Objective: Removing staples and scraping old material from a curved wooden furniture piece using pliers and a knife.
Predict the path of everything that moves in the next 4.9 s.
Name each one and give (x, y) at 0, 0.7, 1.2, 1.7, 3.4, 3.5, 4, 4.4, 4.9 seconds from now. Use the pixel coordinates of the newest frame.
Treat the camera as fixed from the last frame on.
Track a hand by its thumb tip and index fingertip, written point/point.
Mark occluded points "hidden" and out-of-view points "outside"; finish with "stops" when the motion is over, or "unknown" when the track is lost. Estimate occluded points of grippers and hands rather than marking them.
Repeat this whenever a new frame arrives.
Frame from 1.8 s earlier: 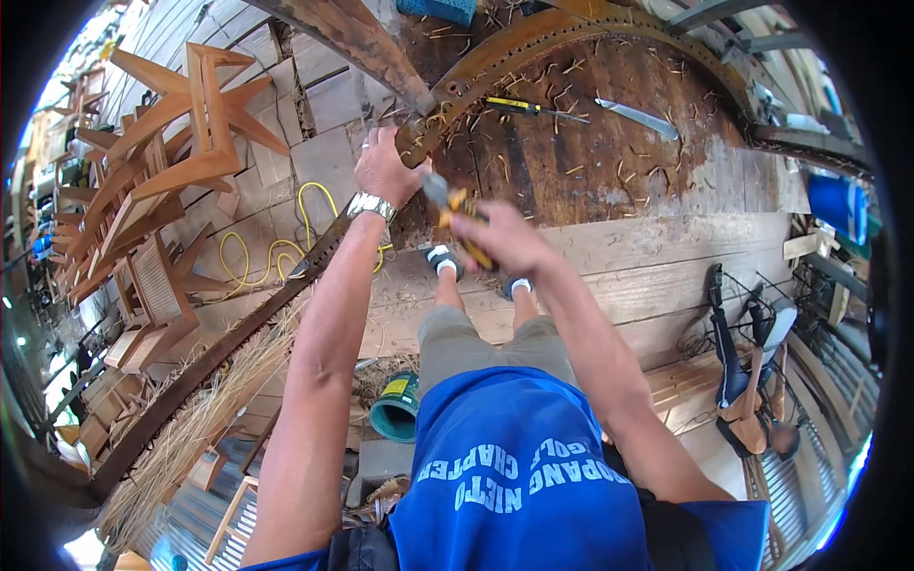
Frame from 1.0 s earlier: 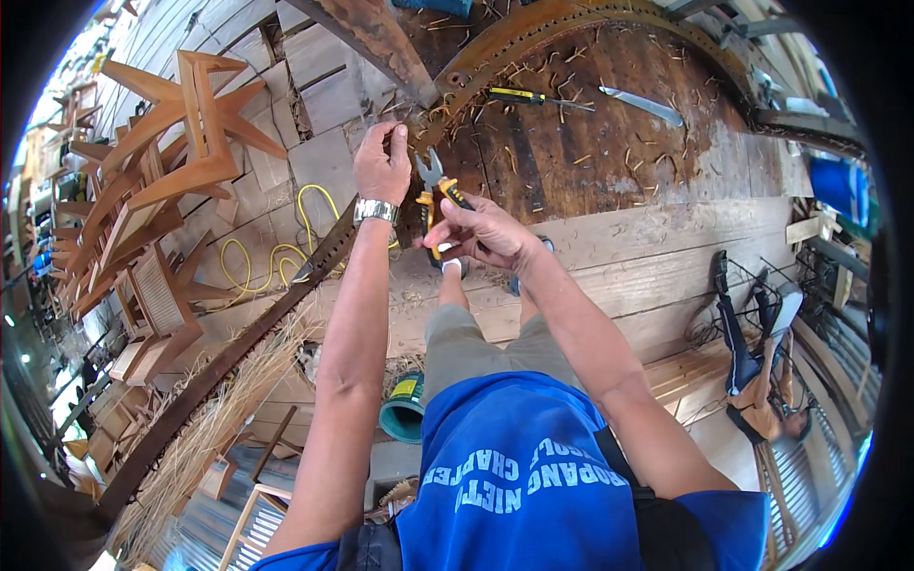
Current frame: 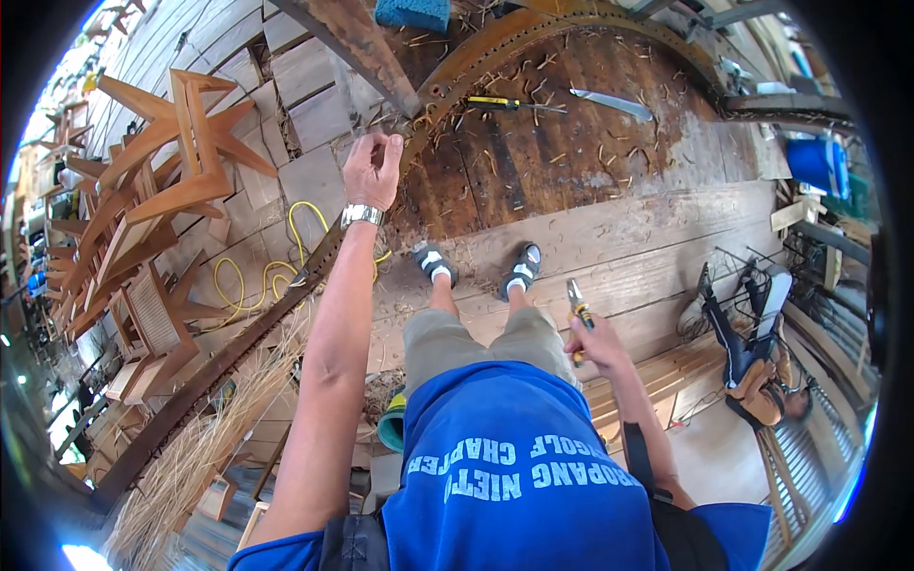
yellow and black pliers: (580, 311) (443, 189) (440, 181) (442, 179) (496, 295) (490, 253) (439, 190) stops
left hand: (391, 137)/(384, 143) (408, 161)/(386, 140) (411, 159)/(391, 139) (405, 156)/(387, 139) (437, 263)/(435, 247) (414, 256)/(406, 233) (406, 177)/(375, 147) stops
right hand: (570, 312)/(563, 323) (434, 204)/(444, 211) (436, 202)/(455, 200) (436, 198)/(454, 193) (505, 308)/(499, 308) (486, 274)/(486, 276) (434, 205)/(441, 214) (437, 204)/(449, 200) (438, 206)/(451, 199)

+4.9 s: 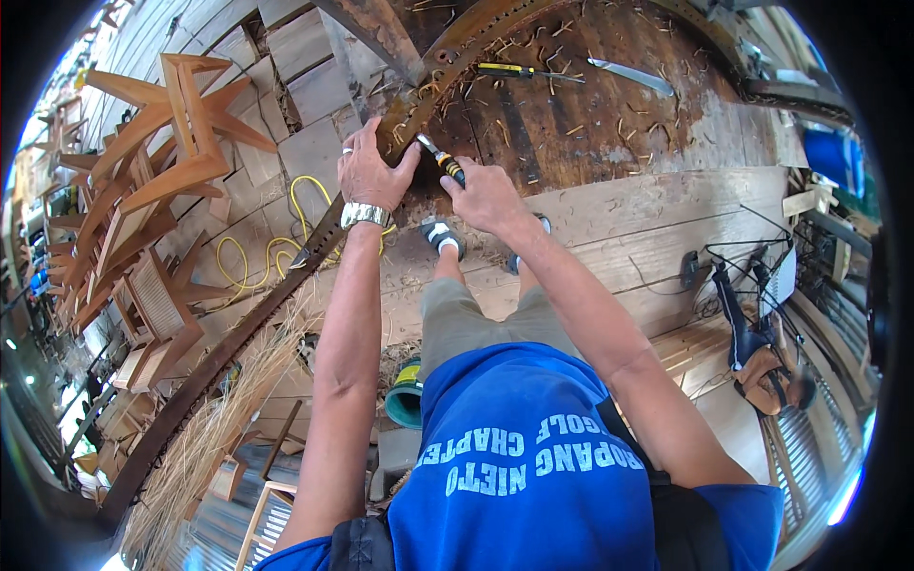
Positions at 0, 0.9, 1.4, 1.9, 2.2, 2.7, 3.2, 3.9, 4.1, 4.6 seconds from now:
yellow and black pliers: (444, 161) (537, 247) (549, 270) (548, 271) (550, 280) (546, 266) (499, 144) (515, 139) stops
yellow and black screwdriver: (526, 71) (526, 71) (526, 71) (526, 71) (526, 71) (526, 71) (526, 71) (500, 74) (512, 142) (411, 194)
left hand: (416, 148)/(377, 119) (403, 134)/(384, 115) (325, 118)/(326, 118) (414, 145)/(412, 136) (411, 138)/(413, 132) (408, 147)/(415, 149) (372, 115)/(346, 123) (371, 110)/(352, 127) (368, 109)/(348, 127) (372, 100)/(348, 119)
right hand: (447, 180)/(461, 172) (535, 267)/(543, 265) (541, 282)/(542, 277) (543, 285)/(542, 275) (545, 294)/(543, 282) (541, 278)/(541, 268) (507, 172)/(514, 137) (511, 86)/(514, 71) (529, 145)/(525, 126) (408, 210)/(415, 192)

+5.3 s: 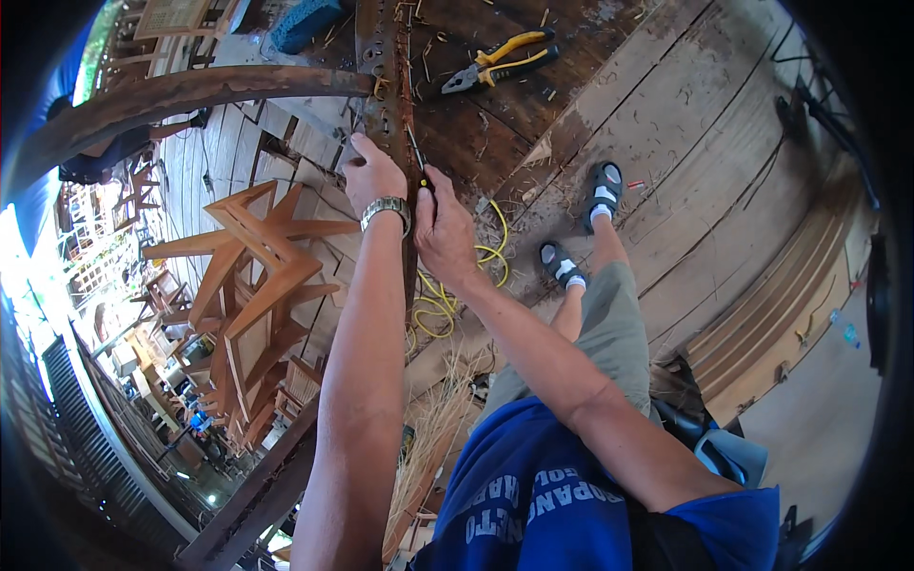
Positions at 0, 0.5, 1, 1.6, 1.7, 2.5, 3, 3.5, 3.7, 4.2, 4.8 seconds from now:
yellow and black screwdriver: (423, 174) (417, 145) (422, 180) (421, 167) (425, 161) (426, 160) (536, 55) (432, 160) (435, 174) (440, 180) (432, 143)
right hand: (424, 193)/(429, 170) (419, 169)/(425, 148) (424, 199)/(428, 177) (420, 192)/(425, 175) (420, 189)/(426, 172) (418, 186)/(426, 172) (535, 54)/(527, 62) (432, 177)/(435, 172) (433, 185)/(438, 180) (437, 198)/(443, 189) (426, 169)/(433, 158)

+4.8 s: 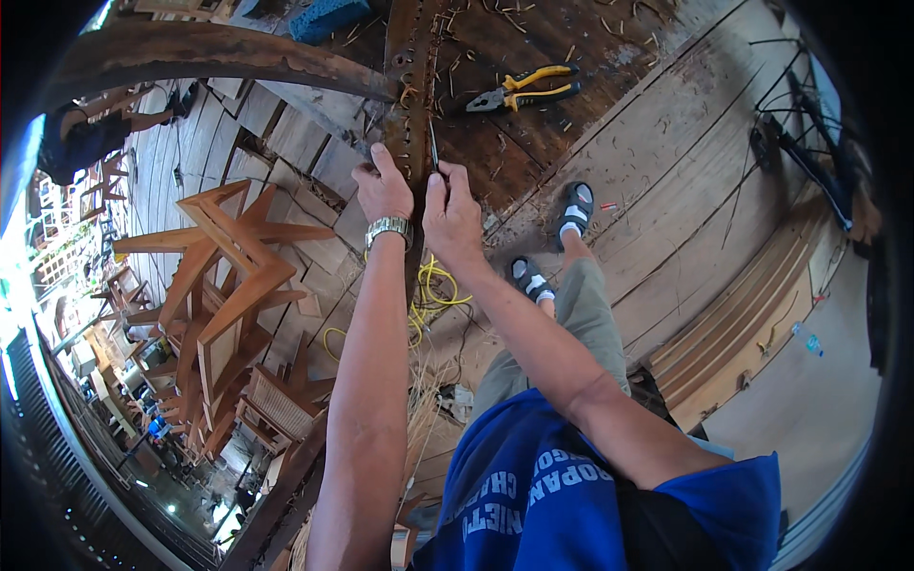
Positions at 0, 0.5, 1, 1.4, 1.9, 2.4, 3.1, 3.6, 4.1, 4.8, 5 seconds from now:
yellow and black screwdriver: (436, 157) (433, 195) (437, 193) (432, 191) (462, 156) (519, 53) (541, 46) stops
metal knife: hidden hidden hidden hidden hidden outside outside (513, 5) (454, 25) (459, 19) (446, 26)
left hand: (376, 143)/(367, 167) (374, 145)/(366, 167) (375, 144)/(367, 169) (373, 146)/(367, 170) (372, 144)/(365, 168) (368, 159)/(364, 178) (372, 161)/(366, 179) (372, 156)/(366, 177) (378, 148)/(368, 171) stops
right hand: (437, 183)/(442, 172) (434, 216)/(435, 207) (440, 207)/(442, 196) (434, 213)/(438, 200) (475, 171)/(479, 162) (568, 25)/(561, 3) outside (549, 13)/(530, 4) (484, 27)/(465, 22) (484, 13)/(474, 11) (475, 18)/(463, 17)

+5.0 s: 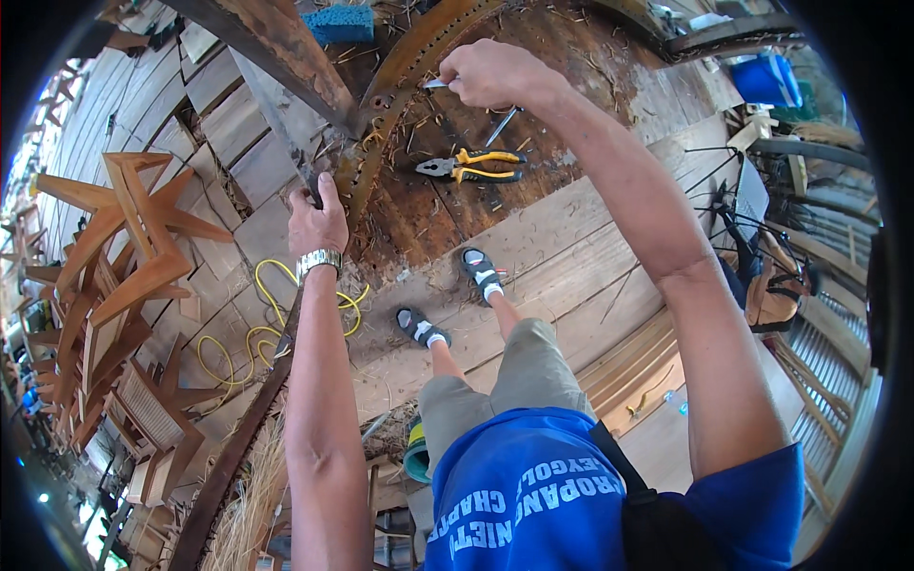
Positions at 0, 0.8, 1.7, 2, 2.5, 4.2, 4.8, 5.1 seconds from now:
metal knife: (437, 83) (432, 91) (420, 102) (410, 122) (412, 121) (419, 165) (397, 156) (393, 163)
right hand: (465, 86)/(453, 79) (459, 91)/(448, 88) (448, 103)/(440, 99) (437, 119)/(430, 115) (438, 122)/(428, 117) (447, 178)/(433, 167) (430, 161)/(417, 153) (431, 169)/(416, 160)

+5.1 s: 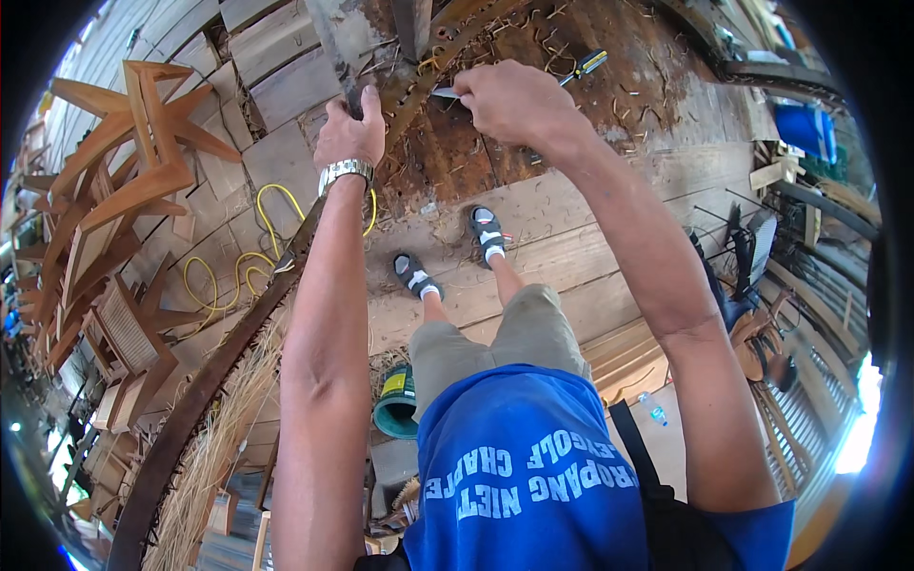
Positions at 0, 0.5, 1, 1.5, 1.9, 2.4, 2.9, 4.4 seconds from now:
metal knife: (447, 93) (433, 97) (450, 113) (445, 102) (442, 97) (432, 93) (436, 94) (460, 108)
right hand: (484, 108)/(468, 98) (470, 109)/(461, 100) (467, 120)/(458, 114) (465, 109)/(461, 105) (473, 109)/(465, 100) (461, 86)/(445, 86) (463, 92)/(448, 85) (486, 122)/(487, 118)

